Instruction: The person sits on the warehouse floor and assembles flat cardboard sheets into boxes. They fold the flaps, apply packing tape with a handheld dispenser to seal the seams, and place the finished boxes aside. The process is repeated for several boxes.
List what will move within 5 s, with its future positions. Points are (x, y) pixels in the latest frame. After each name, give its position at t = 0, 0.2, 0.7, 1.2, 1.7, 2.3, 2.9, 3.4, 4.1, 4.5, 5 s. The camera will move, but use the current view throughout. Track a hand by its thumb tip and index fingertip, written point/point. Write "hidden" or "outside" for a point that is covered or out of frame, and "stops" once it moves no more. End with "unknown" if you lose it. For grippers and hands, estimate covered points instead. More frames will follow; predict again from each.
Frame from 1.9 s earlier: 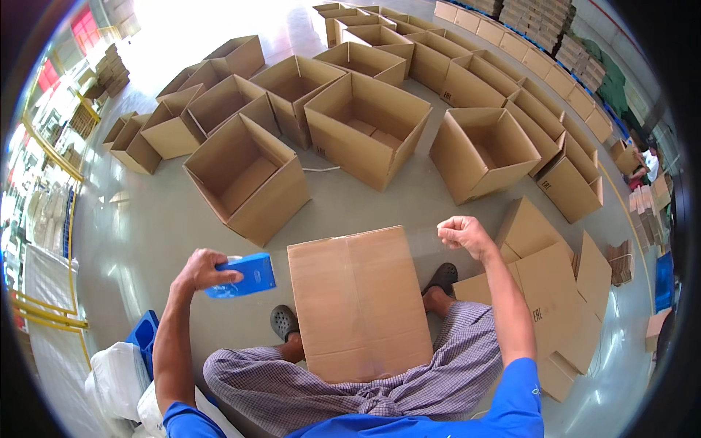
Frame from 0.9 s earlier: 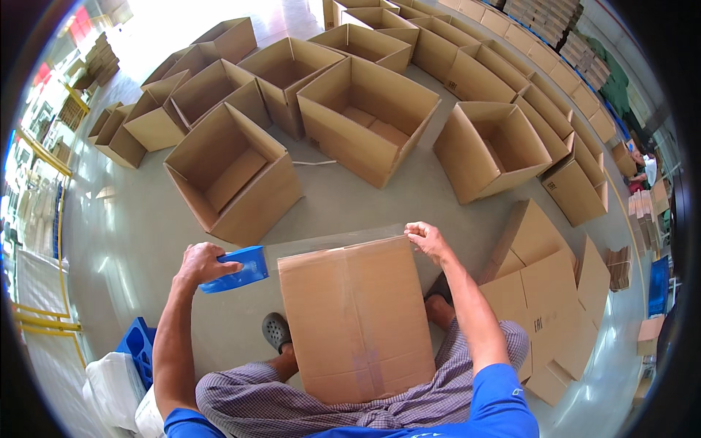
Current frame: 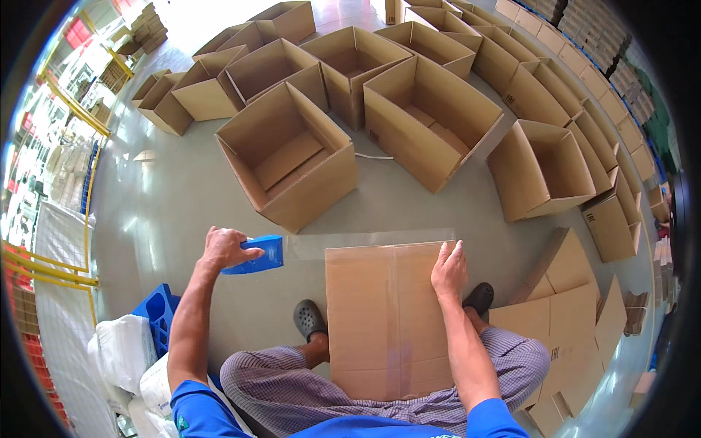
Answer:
blue tape dispenser: (254, 254) (265, 257) (308, 270) (348, 326) (382, 355) (382, 355) (382, 355) (382, 355) (369, 354) (246, 327) (255, 316)
brown cardboard box: (392, 320) (389, 320) (385, 317) (390, 320) (392, 316) (393, 316) (403, 306) (396, 309) (382, 304) (332, 305) (354, 292)
left hand: (261, 253)/(245, 246) (274, 253)/(256, 249) (314, 266)/(301, 267) (344, 352)/(338, 346) (385, 264)/(384, 249) (363, 241)/(346, 221) (335, 238)/(317, 220) (347, 240)/(345, 235) (352, 358)/(356, 328) (278, 331)/(264, 331) (270, 307)/(270, 312)
right hand: (444, 246)/(461, 241) (443, 247)/(460, 243) (439, 248)/(456, 243) (398, 277)/(397, 266) (394, 273)/(394, 251) (421, 229)/(432, 222) (456, 236)/(458, 242) (447, 235)/(441, 240) (443, 277)/(421, 283) (396, 286)/(393, 269) (446, 297)/(441, 300)

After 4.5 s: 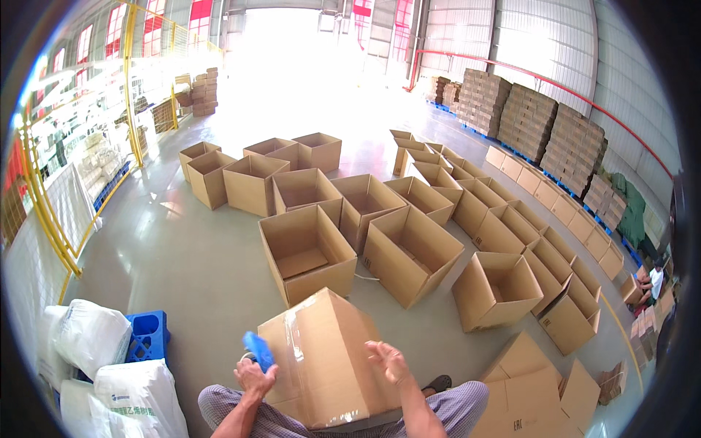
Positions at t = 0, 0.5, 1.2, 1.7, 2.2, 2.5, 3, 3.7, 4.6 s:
blue tape dispenser: (256, 354) (266, 350) (264, 344) (257, 339) (253, 330) (268, 330) (306, 345) (333, 344) (373, 364)
brown cardboard box: (326, 359) (345, 352) (350, 329) (331, 328) (307, 288) (303, 264) stops
brown cardboard box: (521, 405) (521, 405) (521, 405) (521, 405) (521, 405) (521, 405) (521, 405) (537, 401) (469, 357)
left hand: (277, 370)/(262, 369) (276, 350)/(271, 357) (269, 341)/(272, 345) (263, 336)/(268, 340) (255, 337)/(261, 339) (262, 333)/(268, 336) (298, 337)/(299, 343) (328, 341)/(325, 344) (370, 375)/(375, 357)
right hand: (378, 346)/(375, 343) (414, 357)/(410, 363) (378, 367)/(403, 357) (365, 368)/(388, 361) (329, 315)/(340, 315) (357, 286)/(369, 278) (487, 430)/(496, 435) outside (388, 382)/(405, 382)

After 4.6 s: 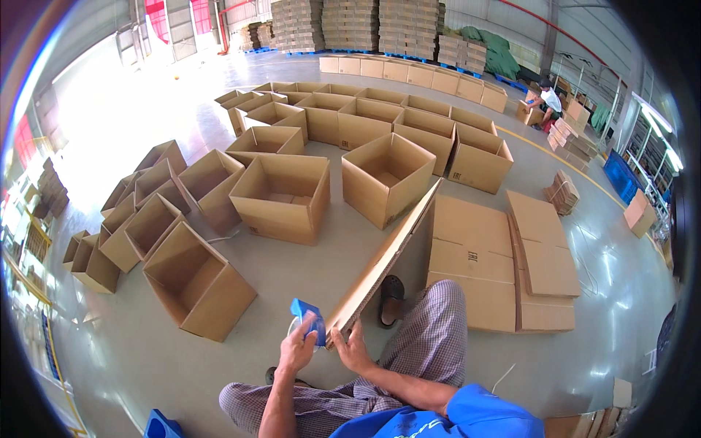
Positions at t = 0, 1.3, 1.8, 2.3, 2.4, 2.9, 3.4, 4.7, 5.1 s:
blue tape dispenser: (307, 324) (247, 331) (220, 339) (249, 361) (264, 357) (298, 352) (276, 345) (242, 347) (245, 319)
brown cardboard box: (383, 263) (370, 269) (310, 292) (324, 316) (328, 314) (334, 313) (331, 312) (336, 323) (340, 322)
left hand: (316, 333)/(307, 315) (290, 340)/(281, 337) (248, 343)/(239, 334) (286, 375)/(272, 361) (306, 371)/(287, 358) (334, 368)/(327, 361) (300, 362)/(294, 347) (242, 336)/(238, 333) (276, 316)/(265, 310)
right hand: (335, 328)/(351, 317) (419, 246)/(436, 228) (405, 314)/(399, 283) (401, 339)/(397, 302) (378, 352)/(378, 311) (344, 350)/(327, 333) (339, 350)/(322, 340) (356, 314)/(357, 310) (357, 312)/(357, 297)

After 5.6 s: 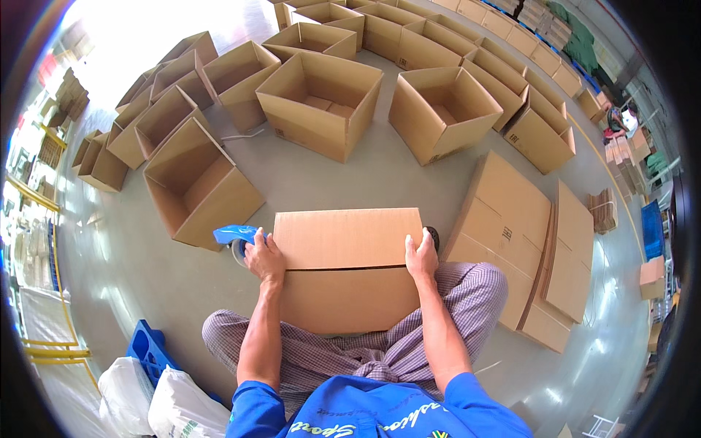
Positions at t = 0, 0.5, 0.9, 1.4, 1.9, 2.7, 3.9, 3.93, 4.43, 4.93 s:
blue tape dispenser: (239, 241) (241, 240) (234, 234) (364, 270) (360, 272) (333, 264) (361, 268) (359, 268) (355, 270) (269, 273)
brown cardboard box: (347, 268) (347, 270) (343, 266) (349, 259) (362, 264) (362, 264) (352, 258) (352, 257) (351, 257) (347, 264)
left hand: (269, 237)/(260, 230) (276, 242)/(266, 234) (260, 237)/(240, 226) (346, 269)/(351, 261) (341, 268)/(342, 266) (326, 265)/(310, 262) (360, 263)/(343, 257) (356, 264)/(339, 258) (361, 268)/(343, 259) (271, 273)/(257, 263)
right hand: (408, 237)/(425, 227) (408, 244)/(423, 230) (407, 236)/(416, 232) (411, 233)/(412, 234) (394, 265)/(378, 273) (426, 240)/(422, 247) (415, 261)/(418, 265) (415, 259)/(418, 263) (406, 236)/(423, 236) (415, 238)/(428, 236)

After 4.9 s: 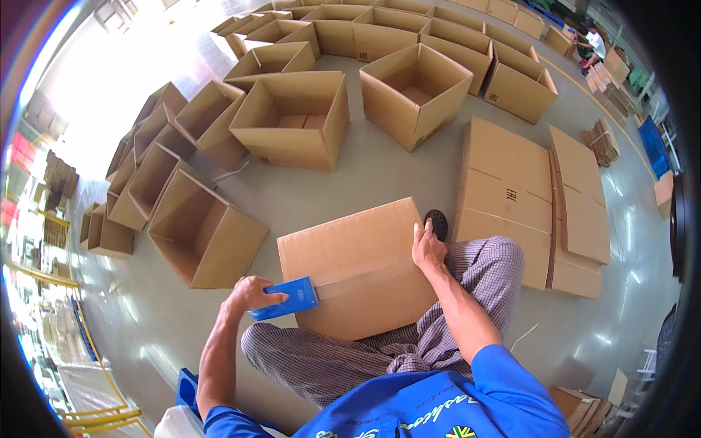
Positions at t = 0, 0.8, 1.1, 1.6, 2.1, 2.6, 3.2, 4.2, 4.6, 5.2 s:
blue tape dispenser: (285, 298) (290, 297) (285, 304) (238, 318) (284, 305) (263, 280) (269, 275) (312, 326) (274, 314) (252, 270)
brown cardboard box: (356, 270) (359, 270) (355, 273) (351, 275) (347, 275) (353, 271) (355, 275) (325, 245) (344, 227) (362, 227)
left hand: (286, 298)/(272, 292) (295, 295)/(279, 291) (291, 304)/(274, 298) (243, 318)/(230, 317) (288, 302)/(272, 302) (272, 281)/(267, 291) (290, 279)/(279, 286) (314, 321)/(311, 325) (274, 317)/(276, 319) (263, 276)/(254, 279)
right hand: (417, 227)/(431, 221) (330, 265)/(330, 244) (318, 271)/(318, 251) (321, 272)/(321, 251) (322, 271)/(322, 250) (320, 269)/(319, 248) (395, 243)/(405, 225) (350, 223)/(361, 199) (334, 292)/(319, 279) (391, 280)/(375, 271)

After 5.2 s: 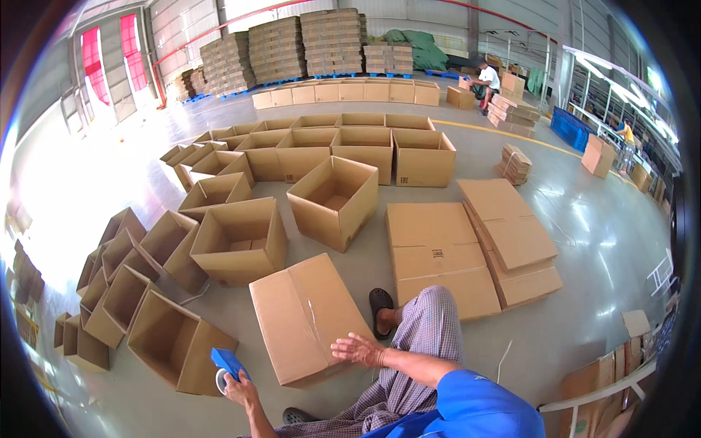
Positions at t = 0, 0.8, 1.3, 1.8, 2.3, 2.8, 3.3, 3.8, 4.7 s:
blue tape dispenser: (229, 369) (280, 403) (312, 378) (334, 390) (307, 392) (317, 381) (312, 386) (294, 403) (284, 420)
brown cardboard box: (311, 318) (297, 328) (295, 320) (295, 320) (295, 320) (295, 320) (295, 320) (289, 328) (292, 331)
left hand: (240, 373)/(232, 376) (289, 408)/(278, 411) (311, 402)/(308, 391) (324, 401)/(311, 396) (302, 394)/(291, 399) (308, 382)/(297, 390) (311, 380)/(300, 387) (294, 402)/(281, 403) (283, 411)/(268, 413)
right hand: (350, 354)/(333, 350) (364, 335)/(362, 315) (342, 377)/(322, 350) (346, 369)/(346, 375) (369, 318)/(374, 324) (368, 321)/(376, 328) (369, 373)/(365, 366) (337, 353)/(345, 359) (337, 349)/(345, 355)

